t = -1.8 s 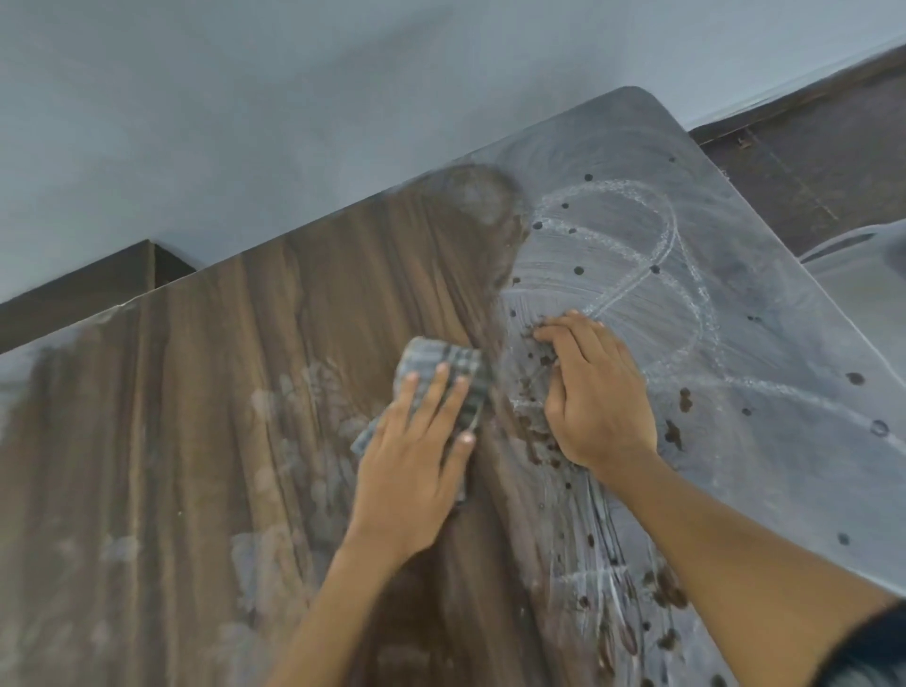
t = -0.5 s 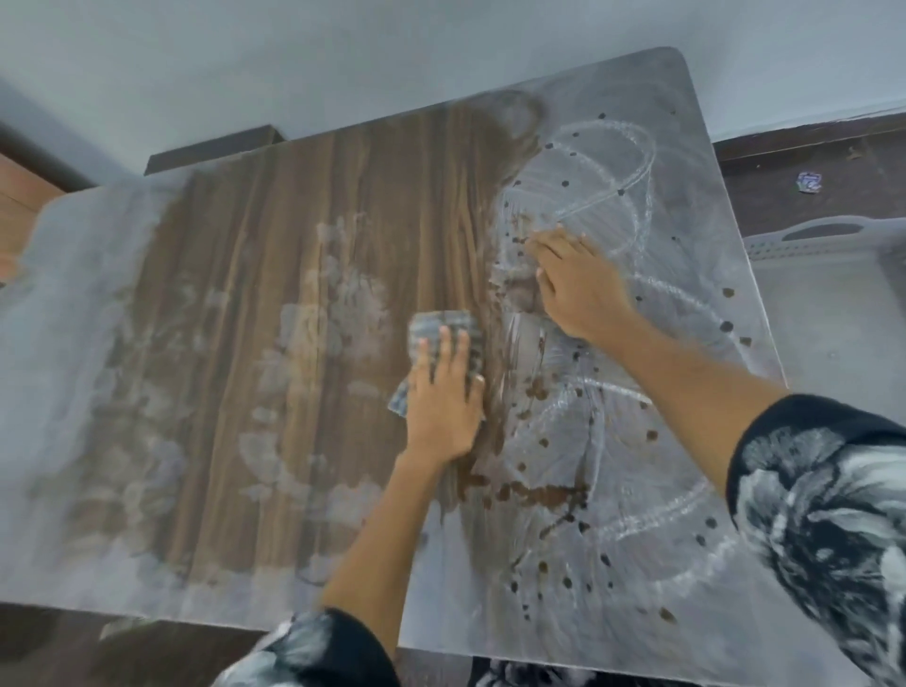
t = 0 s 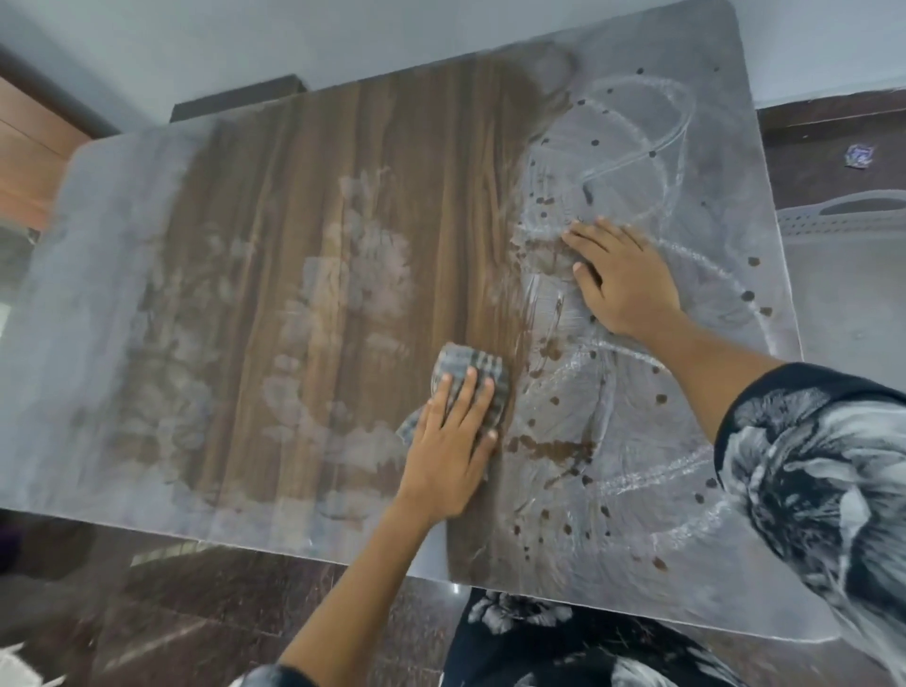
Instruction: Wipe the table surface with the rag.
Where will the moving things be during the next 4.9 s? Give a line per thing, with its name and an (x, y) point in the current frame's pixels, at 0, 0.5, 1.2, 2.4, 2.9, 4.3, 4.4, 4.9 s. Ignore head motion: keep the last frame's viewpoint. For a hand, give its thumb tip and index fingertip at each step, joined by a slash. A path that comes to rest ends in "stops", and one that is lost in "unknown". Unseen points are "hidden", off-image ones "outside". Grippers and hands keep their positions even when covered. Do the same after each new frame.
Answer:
grey checkered rag: (462, 397) (437, 484) (444, 511) (361, 462) (378, 498) (426, 504) (423, 499) (565, 463)
left hand: (496, 428)/(487, 375) (468, 524)/(460, 463) (473, 533)/(466, 481) (399, 460)/(370, 425) (407, 512)/(391, 464) (471, 513)/(438, 459) (469, 501)/(426, 459) (617, 490)/(589, 429)
right hand: (580, 263)/(571, 233) (579, 264)/(572, 234) (561, 330)/(542, 310) (567, 328)/(546, 309) (566, 326)/(548, 309) (589, 327)/(556, 304) (589, 327)/(556, 303) (611, 317)/(585, 293)

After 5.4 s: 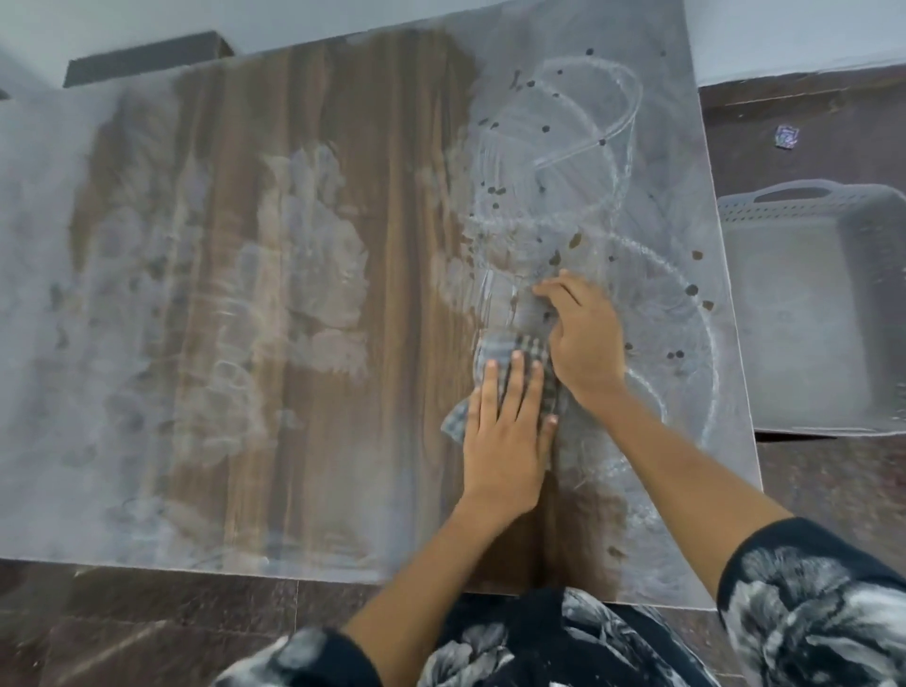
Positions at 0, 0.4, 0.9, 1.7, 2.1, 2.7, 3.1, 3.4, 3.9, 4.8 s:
grey checkered rag: (504, 385) (444, 293) (423, 217) (492, 257) (449, 131) (477, 171) (464, 140) (449, 66) (514, 86) (451, 35)
left hand: (549, 414)/(531, 371) (486, 308)/(465, 270) (464, 222)/(434, 194) (535, 290)/(521, 247) (481, 132)/(464, 104) (512, 182)/(499, 146) (510, 137)/(482, 104) (482, 56)/(466, 29) (548, 89)/(539, 51) (476, 25)/outside
right hand: (569, 316)/(544, 287) (539, 262)/(534, 235) (565, 266)/(548, 229) (568, 259)/(554, 229) (575, 263)/(563, 222) (545, 226)/(560, 219) (565, 189)/(572, 188) (567, 184)/(575, 190) (559, 191)/(576, 159) (561, 188)/(574, 161)

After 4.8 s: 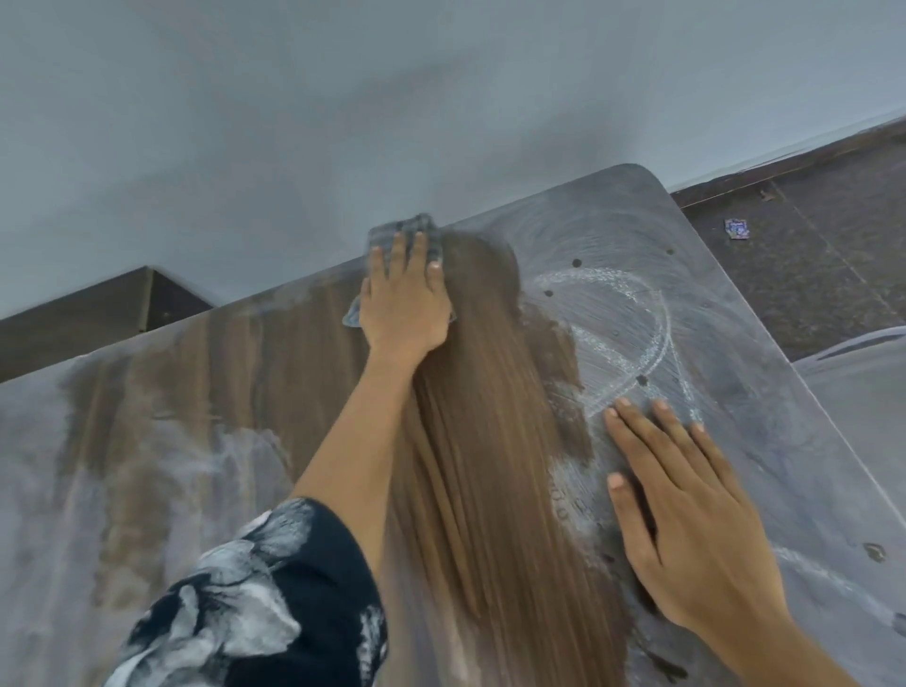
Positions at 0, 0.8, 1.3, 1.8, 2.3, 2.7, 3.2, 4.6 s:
grey checkered rag: (401, 269) (464, 348) (579, 323) (551, 274) (515, 248) (456, 239) (563, 267) (609, 454)
left hand: (429, 257)/(413, 228) (505, 349)/(491, 303) (624, 340)/(614, 291) (584, 286)/(576, 239) (555, 245)/(537, 211) (483, 237)/(468, 201) (602, 269)/(590, 224) (657, 504)/(641, 425)
right hand: (616, 471)/(612, 411) (626, 470)/(618, 411) (631, 476)/(611, 422) (627, 473)/(604, 421) (629, 463)/(601, 422) (631, 461)/(600, 421) (632, 459)/(602, 418) (722, 504)/(715, 456)

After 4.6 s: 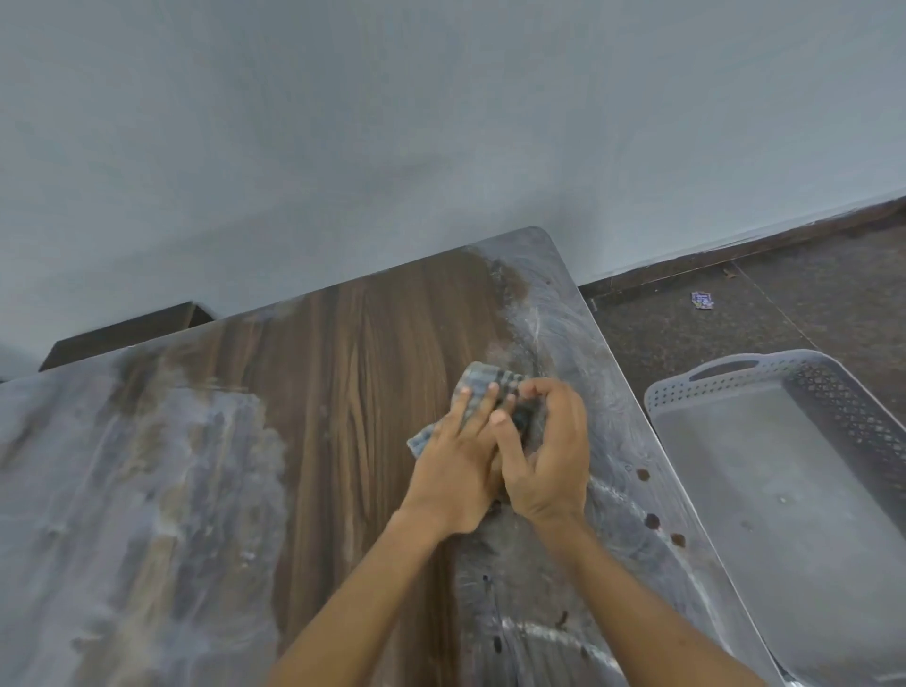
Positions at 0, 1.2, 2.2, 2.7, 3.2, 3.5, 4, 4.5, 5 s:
grey checkered rag: (478, 409) (458, 373) (478, 383) (484, 414) (466, 651) (388, 640) outside outside outside
left hand: (506, 444)/(506, 393) (499, 368)/(476, 336) (522, 408)/(492, 350) (536, 446)/(494, 384) (531, 647)/(484, 576) (435, 640)/(407, 578) outside/(486, 668) outside outside
right hand: (501, 405)/(518, 390) (567, 401)/(542, 396) (481, 374)/(470, 347) (474, 402)/(474, 393) (492, 581)/(491, 593) (611, 548)/(593, 540) (644, 585)/(621, 573) (623, 595)/(606, 584) (629, 587)/(609, 578)

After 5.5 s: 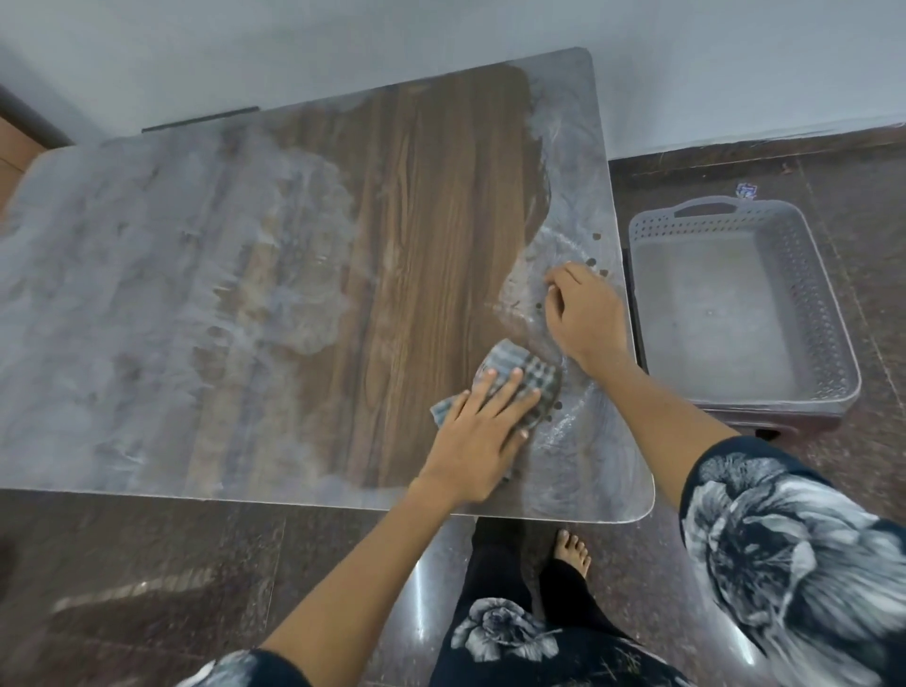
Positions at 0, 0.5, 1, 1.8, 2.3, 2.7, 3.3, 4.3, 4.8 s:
grey checkered rag: (503, 392) (434, 427) (397, 435) (553, 440) (451, 390) (456, 383) (615, 453) (544, 368) (598, 379)
left hand: (524, 422)/(532, 381) (467, 453)/(465, 413) (432, 439)/(419, 409) (587, 480)/(587, 445) (484, 404)/(480, 374) (484, 406)/(481, 374) (672, 485)/(646, 442) (564, 353)/(518, 335) (633, 385)/(597, 351)
right hand: (557, 287)/(550, 288) (557, 289)/(549, 286) (557, 285)/(550, 283) (560, 291)/(551, 286) (559, 288)/(551, 283) (557, 290)/(550, 284) (543, 306)/(529, 294) (568, 266)/(552, 262) (570, 260)/(550, 263)

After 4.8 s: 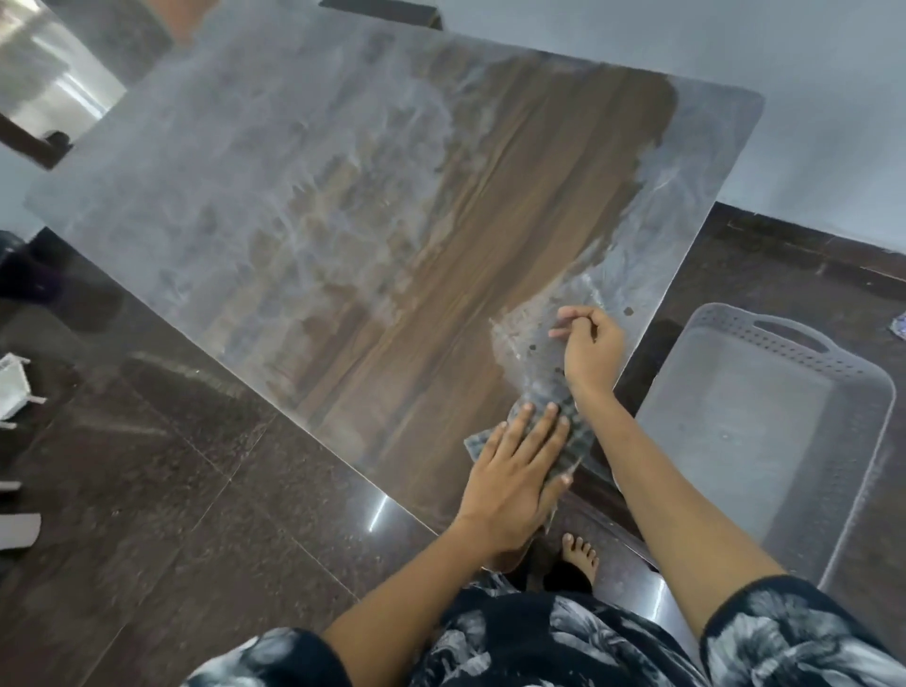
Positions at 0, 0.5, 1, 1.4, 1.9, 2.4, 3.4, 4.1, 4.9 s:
grey checkered rag: (538, 442) (469, 340) (492, 293) (569, 352) (546, 421) (557, 311) (537, 328) (577, 301) (637, 290)
left hand: (562, 466)/(555, 418) (505, 348)/(478, 313) (518, 302)/(501, 264) (590, 382)/(587, 335) (544, 464)/(566, 421) (580, 336)/(572, 296) (573, 348)/(556, 316) (610, 325)/(596, 299) (657, 324)/(652, 289)
right hand: (583, 321)/(560, 316) (596, 314)/(594, 302) (625, 279)/(622, 258) (628, 267)/(615, 244) (664, 286)/(655, 259) (645, 264)/(638, 238) (642, 248)/(637, 227) (700, 239)/(700, 215) (715, 193)/(717, 167)

